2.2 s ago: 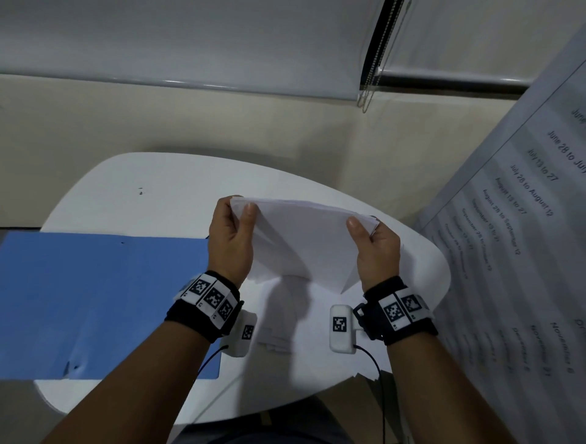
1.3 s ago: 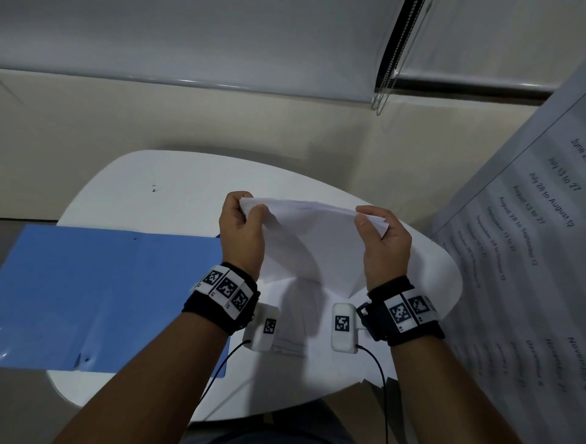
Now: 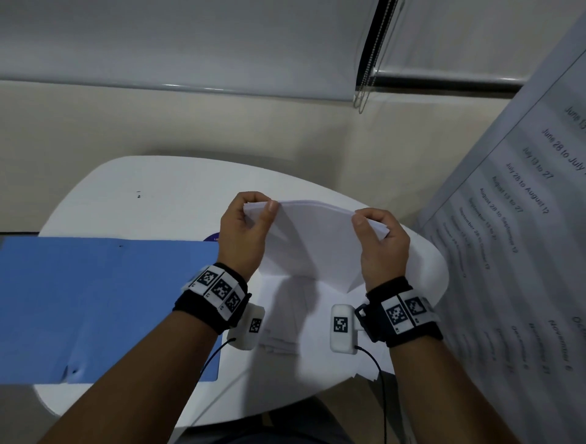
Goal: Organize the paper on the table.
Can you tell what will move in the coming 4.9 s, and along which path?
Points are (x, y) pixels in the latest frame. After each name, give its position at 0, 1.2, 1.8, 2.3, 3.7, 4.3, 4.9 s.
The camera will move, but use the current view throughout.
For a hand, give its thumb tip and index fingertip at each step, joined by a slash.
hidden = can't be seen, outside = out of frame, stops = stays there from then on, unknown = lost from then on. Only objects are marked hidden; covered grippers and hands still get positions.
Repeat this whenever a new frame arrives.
stack of white paper: (311, 240) (298, 239) (252, 278) (245, 274) (225, 269) (204, 272) (240, 272)
fanned bunch of white sheets: hidden hidden (347, 289) (341, 289) (324, 286) (315, 290) (375, 213)
left hand: (273, 200)/(267, 206) (265, 225)/(264, 227) (226, 270)/(221, 266) (221, 270)/(217, 265) (200, 270)/(199, 264) (176, 272)/(176, 265) (211, 264)/(211, 258)
right hand: (355, 216)/(357, 216) (346, 225)/(348, 220) (350, 297)/(383, 281) (352, 294)/(394, 278) (335, 305)/(364, 291) (349, 293)/(367, 269) (435, 223)/(446, 213)

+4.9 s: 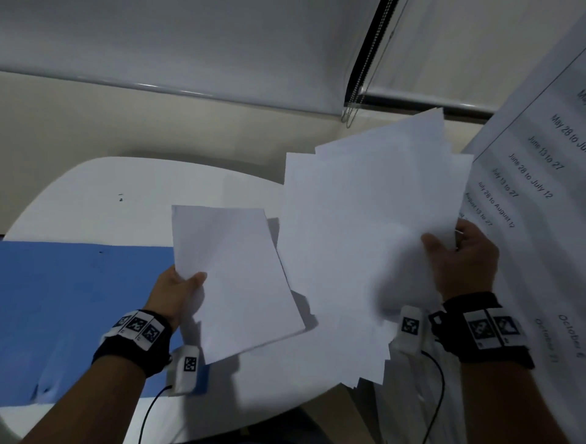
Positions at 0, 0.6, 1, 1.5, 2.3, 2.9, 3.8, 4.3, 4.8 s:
stack of white paper: (233, 279) (261, 298) (264, 307) (274, 302) (263, 296) (253, 291) (276, 301) (278, 283) (306, 247)
fanned bunch of white sheets: (371, 224) (314, 281) (313, 289) (353, 226) hidden hidden hidden hidden hidden
left hand: (205, 272)/(204, 265) (231, 268)/(243, 280) (231, 294)/(228, 288) (239, 289)/(232, 279) (222, 288)/(214, 271) (213, 285)/(207, 270) (236, 287)/(220, 284) (239, 276)/(237, 258) (260, 242)/(245, 218)
right hand: (425, 234)/(434, 225) (364, 265)/(367, 255) (361, 268)/(368, 279) (378, 225)/(376, 230) (323, 295)/(355, 287) (365, 262)/(363, 268) (314, 286)/(325, 268) (301, 284)/(325, 257) (333, 258)/(349, 236)

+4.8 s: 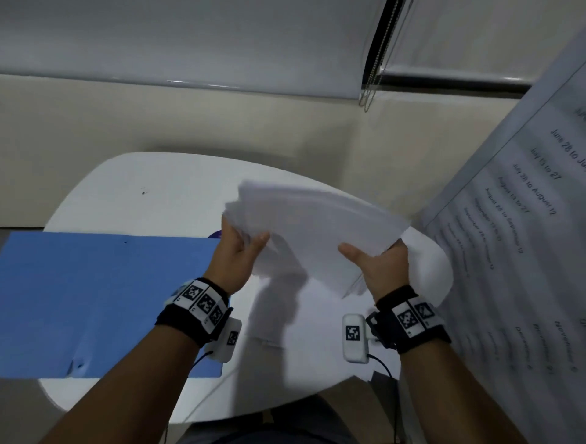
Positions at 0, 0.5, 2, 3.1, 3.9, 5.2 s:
stack of white paper: (313, 236) (307, 242) (312, 242) (315, 248) (312, 248) (273, 253)
left hand: (266, 232)/(252, 208) (250, 196)/(249, 192) (263, 198)/(266, 206) (287, 233)/(276, 219) (286, 245)/(277, 226) (247, 260)/(246, 259)
right hand: (341, 248)/(359, 225) (357, 218)/(358, 216) (372, 210)/(372, 206) (371, 221)/(370, 225) (337, 245)/(352, 237) (333, 261)/(328, 274)

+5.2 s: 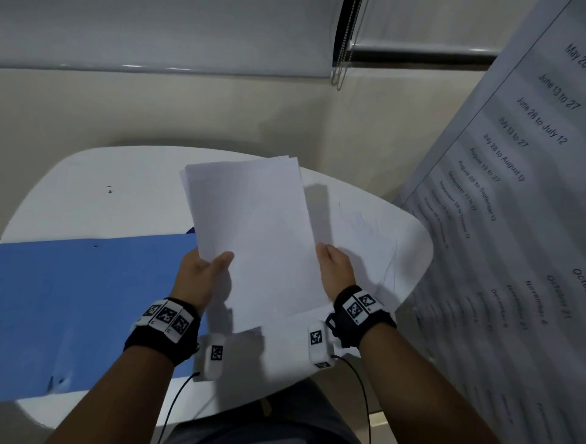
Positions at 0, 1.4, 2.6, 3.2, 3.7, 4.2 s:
stack of white paper: (256, 243) (201, 245) (247, 281) (275, 277) (287, 200) (281, 226)
few white sheets: (346, 256) (314, 269) (313, 245) hidden hidden hidden
left hand: (230, 253)/(229, 252) (179, 259)/(180, 254) (237, 279)/(234, 280) (238, 280)/(234, 269) (233, 237)/(225, 209) (226, 203)/(214, 190)
right hand: (318, 245)/(315, 258) (331, 287)/(354, 272) (350, 245)/(351, 239) (286, 274)/(321, 247) (310, 220)/(329, 208) (314, 202)/(325, 193)

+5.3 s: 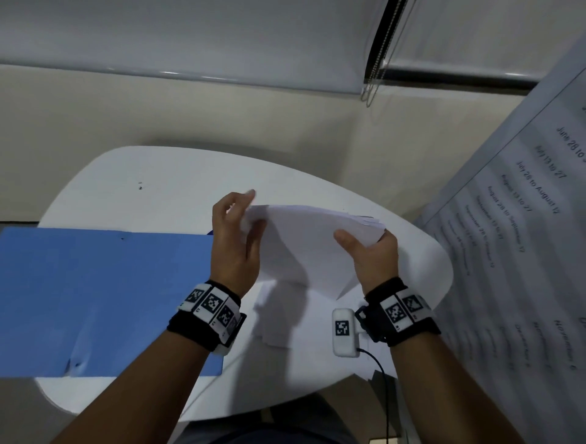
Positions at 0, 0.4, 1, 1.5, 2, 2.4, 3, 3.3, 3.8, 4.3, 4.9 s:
stack of white paper: (307, 247) (305, 249) (305, 249) (291, 240) (311, 251) (309, 245) (280, 259) (253, 274) (217, 267) (215, 264) (222, 261)
bunch of white sheets: hidden hidden hidden hidden hidden hidden hidden (341, 278) (321, 275) (318, 276) (327, 280)
left hand: (256, 222)/(251, 192) (246, 220)/(250, 191) (273, 238)/(269, 225) (265, 221)/(260, 223) (276, 251)/(272, 234) (280, 249)/(276, 240) (262, 260)/(255, 267) (231, 276)/(229, 268) (193, 273)/(192, 270) (191, 271)/(192, 263) (198, 269)/(199, 262)
right hand: (336, 230)/(347, 224) (355, 214)/(356, 222) (328, 248)/(339, 238) (324, 242)/(328, 229) (333, 259)/(343, 246) (329, 254)/(348, 251) (317, 261)/(316, 249) (342, 285)/(369, 283) (324, 300)/(373, 290) (328, 304)/(360, 285) (343, 302)/(358, 288)

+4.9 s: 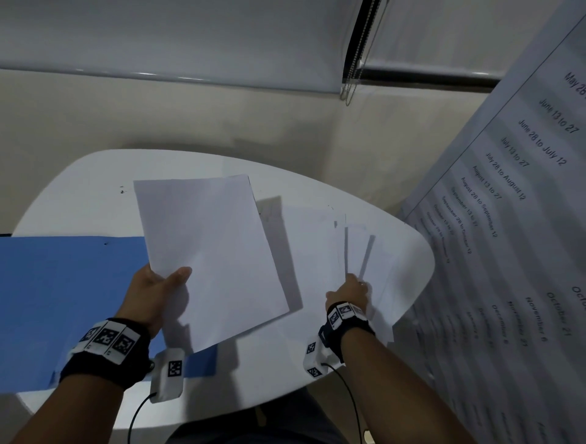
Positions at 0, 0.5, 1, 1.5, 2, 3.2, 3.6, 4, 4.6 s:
stack of white paper: (211, 260) (214, 263) (262, 275) (281, 291) (276, 262) (306, 216) (307, 240) stops
bunch of white sheets: (316, 275) (324, 269) (353, 212) hidden hidden hidden hidden hidden hidden
left hand: (188, 268)/(188, 262) (191, 270)/(188, 262) (242, 274)/(237, 284) (248, 276)/(237, 278) (236, 262)/(232, 247) (252, 235)/(247, 217) (274, 234)/(253, 212) (255, 204)/(251, 196) (254, 200)/(261, 213)
right hand: (333, 295)/(346, 280) (372, 264)/(373, 263) (405, 222)/(408, 238) (328, 285)/(328, 273) (318, 251)/(347, 231) (333, 228)/(342, 216) (333, 242)/(355, 216) (356, 222)/(362, 214) (363, 225)/(359, 213)

